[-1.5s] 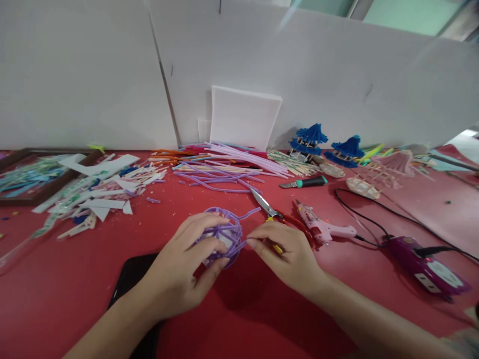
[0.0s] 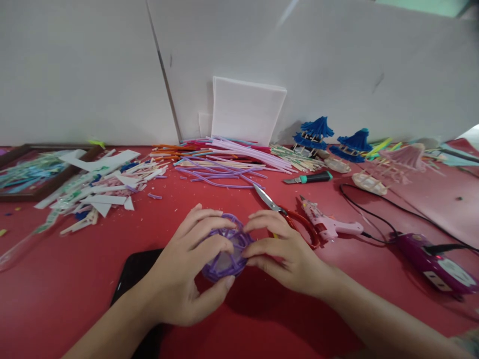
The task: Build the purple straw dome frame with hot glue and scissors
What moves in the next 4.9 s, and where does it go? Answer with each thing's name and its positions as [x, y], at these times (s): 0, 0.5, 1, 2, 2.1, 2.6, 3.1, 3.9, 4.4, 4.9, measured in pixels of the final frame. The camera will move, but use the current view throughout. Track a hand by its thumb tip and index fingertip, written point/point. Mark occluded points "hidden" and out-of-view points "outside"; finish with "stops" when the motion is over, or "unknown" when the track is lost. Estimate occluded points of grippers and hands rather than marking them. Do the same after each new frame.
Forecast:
purple straw dome frame: [225, 247] [227, 243] [228, 244] [225, 241] [224, 240] [218, 231] stops
pink hot glue gun: [327, 224] [327, 224] [327, 224] [327, 224] [327, 224] [321, 223] [340, 216] [292, 258] [292, 257] [293, 254]
left hand: [224, 272]/[233, 258] [229, 265]/[241, 263] [229, 262]/[242, 261] [226, 257]/[233, 259] [224, 253]/[232, 256] [218, 244]/[225, 243] stops
right hand: [249, 258]/[243, 259] [245, 264]/[239, 267] [247, 256]/[243, 263] [260, 246]/[260, 240] [288, 216]/[285, 212] [337, 229]/[321, 217] [311, 223]/[309, 218] [288, 262]/[285, 260] [286, 257]/[289, 263] [288, 256]/[298, 263]

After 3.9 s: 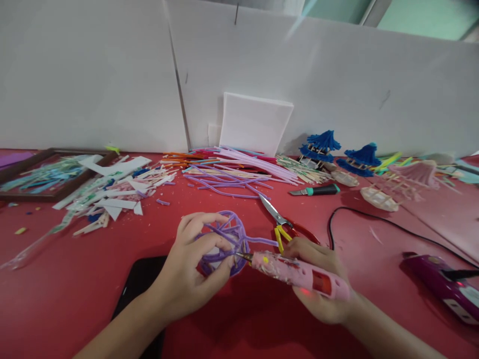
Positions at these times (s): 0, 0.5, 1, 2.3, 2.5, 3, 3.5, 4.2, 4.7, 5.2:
pink hot glue gun: [299, 273] [300, 272] [301, 269] [296, 268] [305, 250] [329, 222] [335, 228] stops
left hand: [224, 253]/[229, 253] [224, 254]/[230, 252] [224, 253]/[230, 252] [221, 249]/[226, 247] [218, 242]/[221, 241] [222, 254]/[228, 253] [225, 253]/[230, 252] [225, 254]/[230, 254] [227, 254]/[232, 255] [229, 258]/[234, 255]
right hand: [295, 277]/[292, 275] [293, 272]/[296, 278] [295, 270]/[305, 279] [293, 266]/[290, 257] [307, 248]/[298, 233] [318, 226]/[307, 216] [259, 247]/[254, 252] [246, 269]/[239, 271] [244, 274]/[238, 272] [242, 276]/[238, 270]

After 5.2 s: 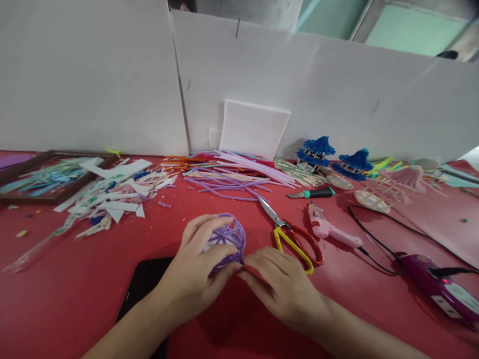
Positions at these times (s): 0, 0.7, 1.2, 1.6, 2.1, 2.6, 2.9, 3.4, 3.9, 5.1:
purple straw dome frame: [225, 243] [220, 251] [231, 242] [237, 247] [238, 254] [236, 257] [236, 257] [237, 258] [236, 260] [237, 272]
left hand: [232, 259]/[236, 256] [220, 232]/[216, 218] [232, 257]/[217, 216] [231, 255]/[223, 220] [239, 266]/[242, 251] [237, 264]/[241, 259] [237, 262]/[242, 259] [239, 265]/[243, 261] [241, 268]/[244, 263] [239, 270]/[241, 270]
right hand: [246, 275]/[241, 270] [247, 267]/[241, 266] [255, 240]/[252, 246] [259, 243]/[258, 247] [258, 265]/[250, 267] [257, 267]/[248, 269] [258, 267]/[248, 268] [259, 264]/[251, 270] [252, 265]/[256, 277] [254, 270]/[258, 276]

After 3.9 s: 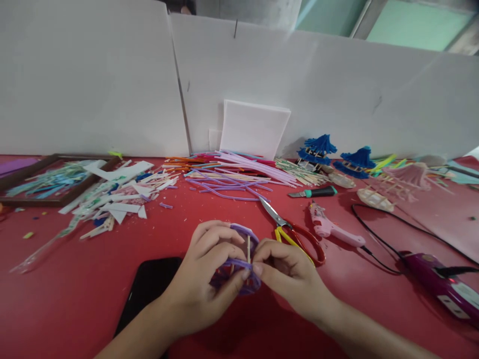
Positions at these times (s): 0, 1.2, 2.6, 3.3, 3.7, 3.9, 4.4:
purple straw dome frame: [237, 259] [238, 271] [237, 259] [231, 254] stops
left hand: [242, 267]/[244, 262] [239, 269]/[241, 269] [182, 224]/[190, 250] [253, 280]/[231, 224] [245, 268]/[232, 222] [245, 271]/[239, 225] [242, 266]/[237, 224]
right hand: [252, 264]/[256, 276] [254, 269]/[258, 275] [262, 244]/[263, 254] [252, 253]/[251, 252] [272, 246]/[276, 259] [274, 242]/[281, 261] [273, 231]/[263, 226]

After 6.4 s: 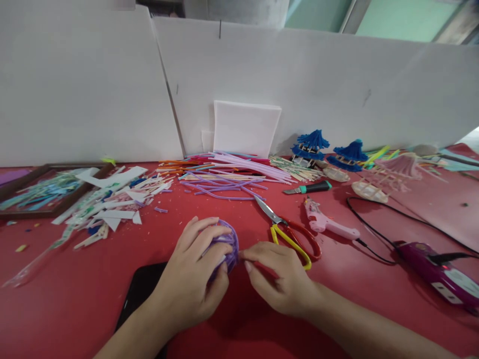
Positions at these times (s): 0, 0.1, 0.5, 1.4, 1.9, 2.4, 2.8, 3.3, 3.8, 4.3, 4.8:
purple straw dome frame: [222, 248] [220, 249] [223, 250] [233, 248] stops
left hand: [220, 264]/[234, 253] [227, 267]/[234, 254] [230, 269]/[235, 260] [229, 274]/[240, 266] [227, 272]/[239, 269] [229, 275]/[231, 277] [228, 274]/[232, 281] [228, 273]/[234, 281] [231, 285]/[233, 277] [231, 275]/[236, 280] [233, 275]/[236, 274]
right hand: [249, 266]/[234, 263] [254, 269]/[233, 265] [259, 272]/[240, 272] [247, 262]/[239, 267] [244, 261]/[237, 267] stops

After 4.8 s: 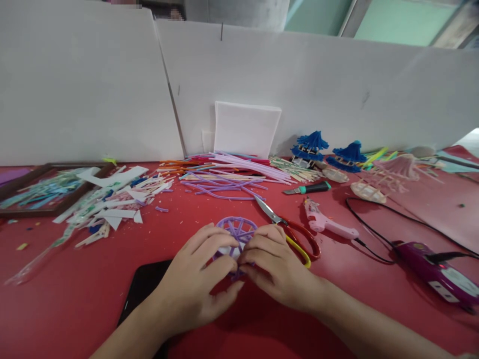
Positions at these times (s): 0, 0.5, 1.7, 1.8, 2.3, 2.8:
left hand: [234, 273]/[237, 272] [232, 270]/[233, 280] [236, 276]/[234, 282] [236, 276]/[234, 283] [234, 277]/[232, 281] [225, 269]/[227, 276]
right hand: [244, 262]/[239, 266] [244, 267]/[239, 261] [217, 198]/[215, 199] [194, 188]/[189, 190] [153, 176]/[151, 171] [200, 183]/[191, 161]

